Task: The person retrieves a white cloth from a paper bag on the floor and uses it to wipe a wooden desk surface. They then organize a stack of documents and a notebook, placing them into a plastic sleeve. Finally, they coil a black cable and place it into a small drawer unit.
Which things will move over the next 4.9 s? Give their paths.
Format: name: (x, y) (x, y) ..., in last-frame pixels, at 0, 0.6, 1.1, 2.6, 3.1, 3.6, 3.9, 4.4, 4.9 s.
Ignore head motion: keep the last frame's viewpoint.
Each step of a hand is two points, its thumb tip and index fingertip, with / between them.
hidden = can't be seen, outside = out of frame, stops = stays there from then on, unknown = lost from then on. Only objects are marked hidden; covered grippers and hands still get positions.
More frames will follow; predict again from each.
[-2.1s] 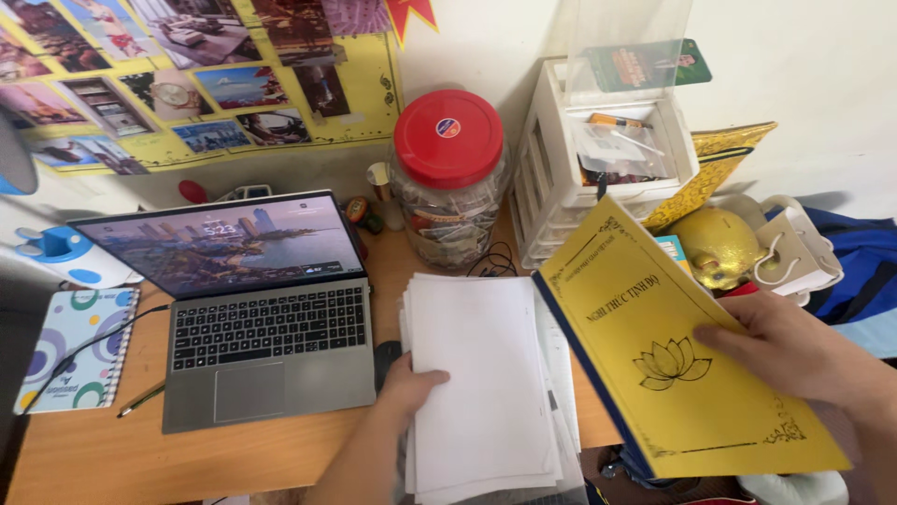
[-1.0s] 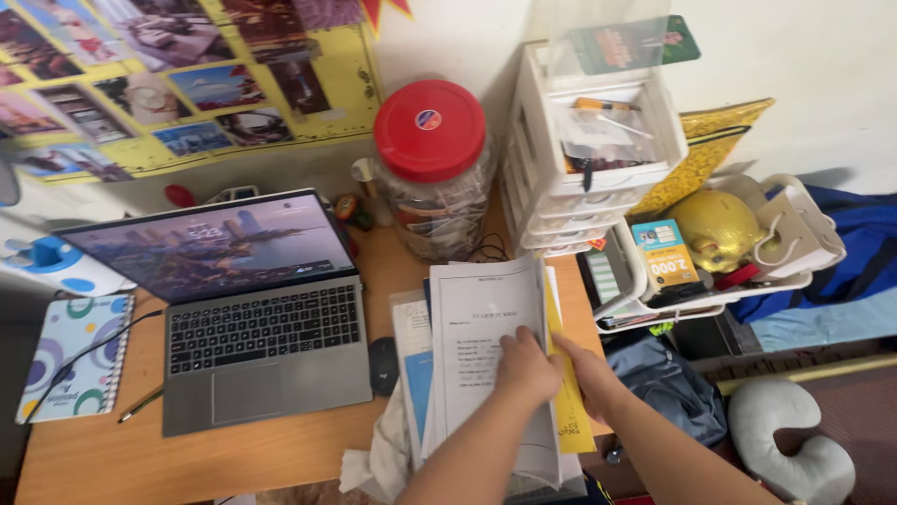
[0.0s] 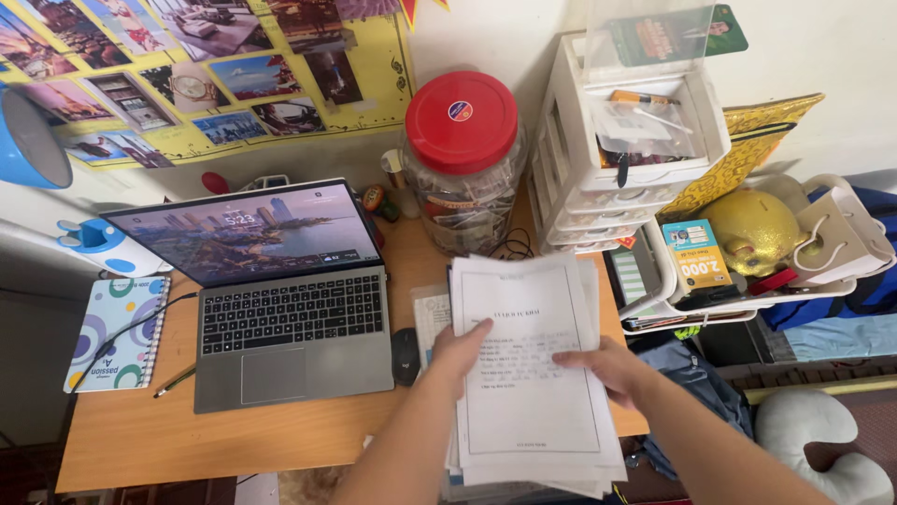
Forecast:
stack of white printed documents: (530, 368) (546, 313) (522, 253) (686, 368) (666, 353) (661, 328) (638, 300) (613, 311) (551, 299)
clear plastic sleeve with blue booklet inside: (432, 323) (432, 323) (432, 323) (485, 341) (517, 360) (563, 369) (570, 336) (598, 327) (606, 312)
left hand: (488, 322)/(478, 327) (504, 314)/(509, 292) (493, 291)/(486, 268) (524, 364)/(542, 348) (513, 367)/(531, 368) (562, 401)/(567, 402) (585, 389)/(581, 385) (584, 362)/(582, 359) (573, 363)/(574, 361)
right hand: (558, 361)/(558, 352) (579, 324)/(562, 302) (560, 301)/(557, 269) (707, 356)/(702, 343) (694, 338)/(695, 319) (694, 309)/(699, 293) (708, 299)/(692, 288) (668, 342)/(655, 320) (596, 353)/(589, 339)

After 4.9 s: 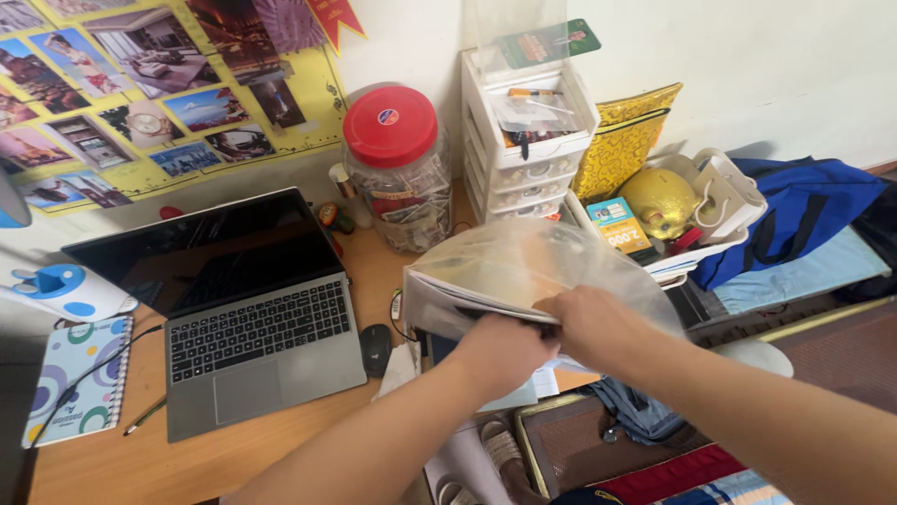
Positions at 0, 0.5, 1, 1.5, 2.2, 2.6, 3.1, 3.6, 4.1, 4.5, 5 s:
stack of white printed documents: (498, 303) (546, 329) (559, 323) (558, 336) hidden hidden hidden hidden hidden hidden hidden
clear plastic sleeve with blue booklet inside: (533, 292) (528, 320) (540, 326) (543, 333) (507, 325) (471, 338) (478, 336) (471, 341) (469, 339) (465, 337) (499, 351)
left hand: (537, 355)/(538, 353) (503, 359)/(516, 340) (513, 355)/(523, 341) (512, 356)/(518, 320) (492, 302)/(500, 279) (487, 375)/(483, 329) (484, 386)/(483, 306) (479, 396)/(472, 313) (476, 391)/(465, 318) (473, 387)/(456, 381) (458, 378)/(460, 382)
right hand: (553, 338)/(543, 328) (560, 328)/(560, 324) (532, 301)/(519, 286) (544, 308)/(546, 316) (526, 239)/(527, 245) (507, 300)/(498, 280) (504, 306)/(501, 301) (493, 329)/(490, 325) (488, 308)/(486, 306) (486, 303)/(491, 267) (508, 327)/(513, 302)

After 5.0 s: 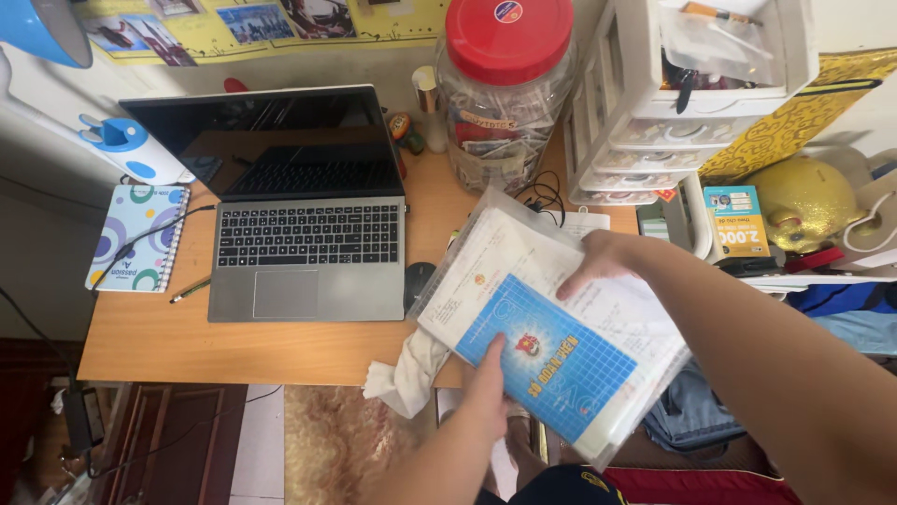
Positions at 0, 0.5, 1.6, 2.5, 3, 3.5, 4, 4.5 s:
clear plastic sleeve with blue booklet inside: (554, 325) (637, 324) (716, 338) (616, 335) (595, 340) (569, 407) stops
pile of notebooks topped by a blue B6 spiral notebook: (536, 396) (536, 396) (547, 309) (522, 330) (516, 335) (550, 316) (559, 314) (568, 297)
small dark blue wallet: hidden hidden (497, 303) (467, 320) (465, 327) (511, 314) (523, 321) (531, 313)
white cloth: (409, 373) (409, 373) (409, 373) (409, 373) (409, 373) (409, 373) (409, 373) (400, 397)
left hand: (500, 336)/(499, 337) (566, 325)/(533, 332) (532, 320)/(458, 295) (492, 316)/(477, 298) (489, 322)/(466, 307) (538, 313)/(468, 289) (510, 307)/(474, 297) (472, 333)/(437, 320)
right hand: (568, 300)/(579, 272) (663, 306)/(687, 267) (742, 331)/(741, 328) (609, 330)/(611, 320) (561, 311)/(576, 311) (578, 295)/(604, 273) (566, 300)/(610, 281) (607, 299)/(663, 291)

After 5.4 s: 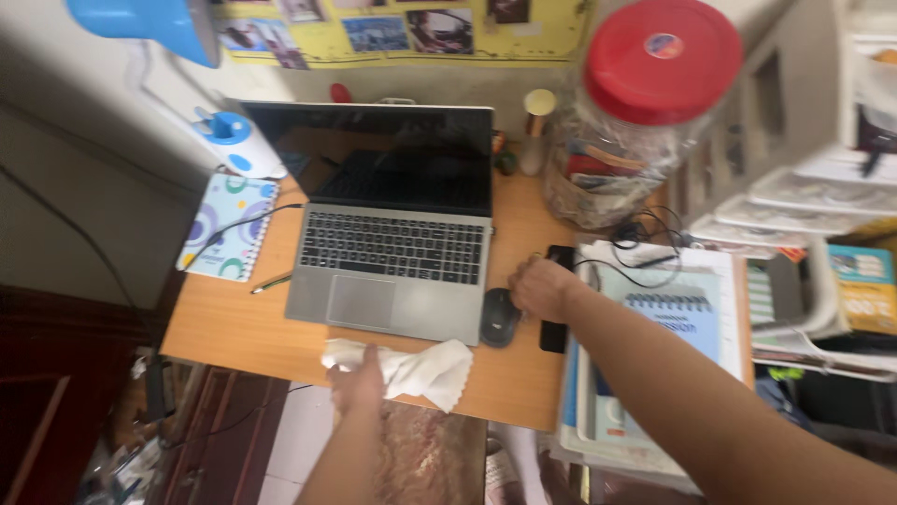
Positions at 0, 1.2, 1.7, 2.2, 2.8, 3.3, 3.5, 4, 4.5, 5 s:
white cloth: (404, 370) (470, 186) stops
dark slim pen: (272, 282) (272, 282) (329, 48) (368, 66) (410, 96) (426, 96) (412, 91) (401, 91) (403, 89) (236, 111)
small white stick with red and yellow label: hidden (343, 5) (374, 18) (387, 43) (408, 77) (423, 103) (412, 101) (403, 99) (406, 95) (243, 120)
left hand: (370, 345)/(328, 368) (332, 128)/(363, 151) (315, 130)/(353, 154) (393, 113)/(400, 137) (404, 153)/(400, 172) (424, 162)/(411, 143) (406, 154)/(391, 135) (390, 146)/(377, 132) (393, 142)/(378, 133) (460, 162)/(458, 151)
right hand: (531, 313)/(533, 295) (400, 83)/(399, 73) (367, 112)/(372, 99) (400, 106)/(400, 113) (402, 137)/(414, 113) (447, 173)/(447, 152) (437, 171)/(438, 151) (422, 167)/(423, 146) (418, 171)/(418, 152) (478, 228)/(472, 214)

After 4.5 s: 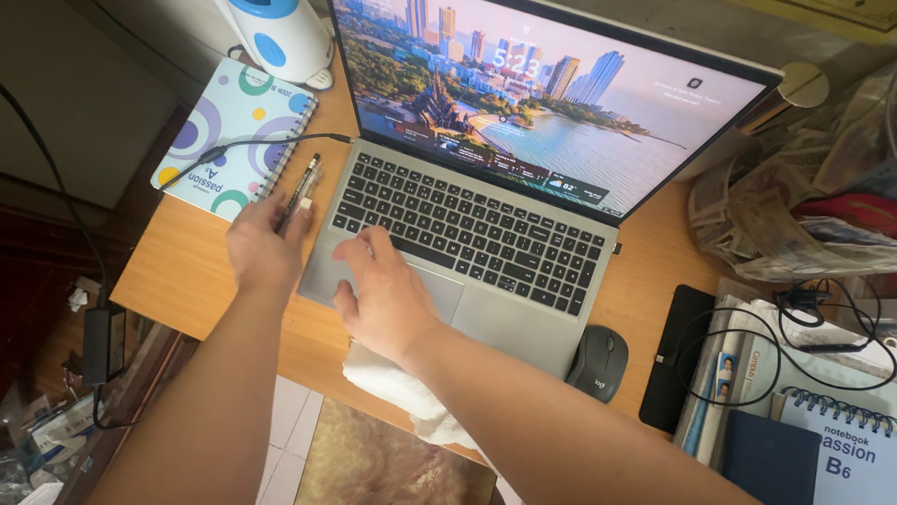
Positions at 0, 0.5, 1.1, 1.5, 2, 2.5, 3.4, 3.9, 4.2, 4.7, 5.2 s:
black computer mouse: (598, 363) (598, 363) (486, 429) outside stops
dark slim pen: (299, 192) outside stops
small white stick with red and yellow label: (306, 201) outside stops
thin black cable: (799, 334) (799, 334) (799, 334) (799, 334) (628, 347) hidden outside hidden hidden hidden hidden
left hand: (307, 212)/(284, 197) (403, 254)/(397, 239) (477, 363)/(467, 312) (529, 350)/(507, 316) (516, 319)/(509, 326) (610, 415)/outside (483, 347)/(476, 348) (283, 479)/(449, 383) outside (248, 360)/(423, 408) (465, 231)/(438, 57)
right hand: (344, 287)/(340, 259) (437, 352)/(427, 338) (576, 358)/(574, 329) (572, 352)/(583, 312) (682, 281)/(657, 281) outside/(598, 391) (481, 429)/(471, 400) (633, 211)/(648, 216) (537, 414)/(524, 388) (605, 230)/(586, 245) outside/(496, 449)

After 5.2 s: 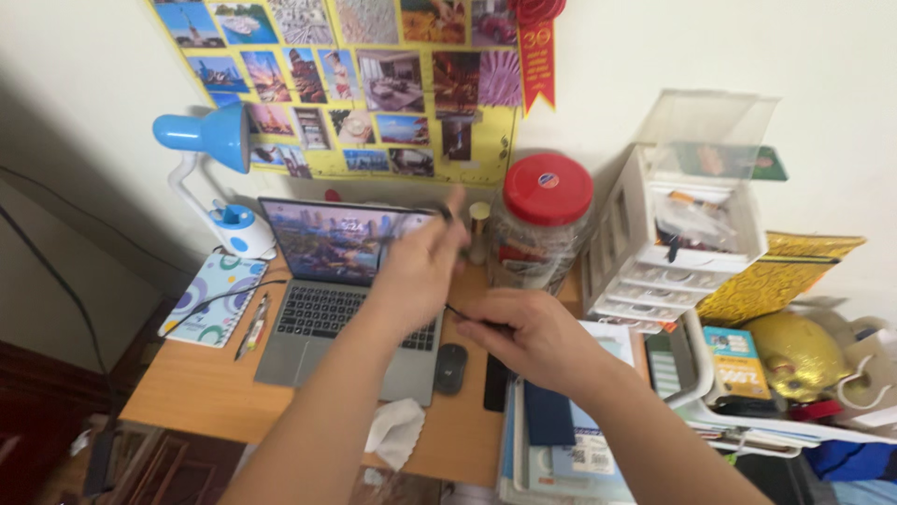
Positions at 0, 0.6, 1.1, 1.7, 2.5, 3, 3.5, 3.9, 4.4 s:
thin black cable: (435, 231) (447, 252) (431, 237) (486, 275) (488, 250) (475, 235) (487, 249) (477, 257) (472, 266)
left hand: (459, 232)/(457, 194) (406, 192)/(453, 155) (468, 240)/(465, 225) (460, 220)/(469, 260) (466, 192)/(450, 230) (451, 194)/(446, 230) (474, 213)/(479, 248) (460, 201)/(451, 224) (470, 221)/(466, 247)
right hand: (466, 334)/(465, 319) (514, 284)/(512, 313) (485, 304)/(476, 293) (498, 262)/(502, 263) (500, 210)/(476, 222) (477, 226)/(466, 225) (502, 219)/(479, 234) (489, 274)/(452, 279) (498, 243)/(478, 238)

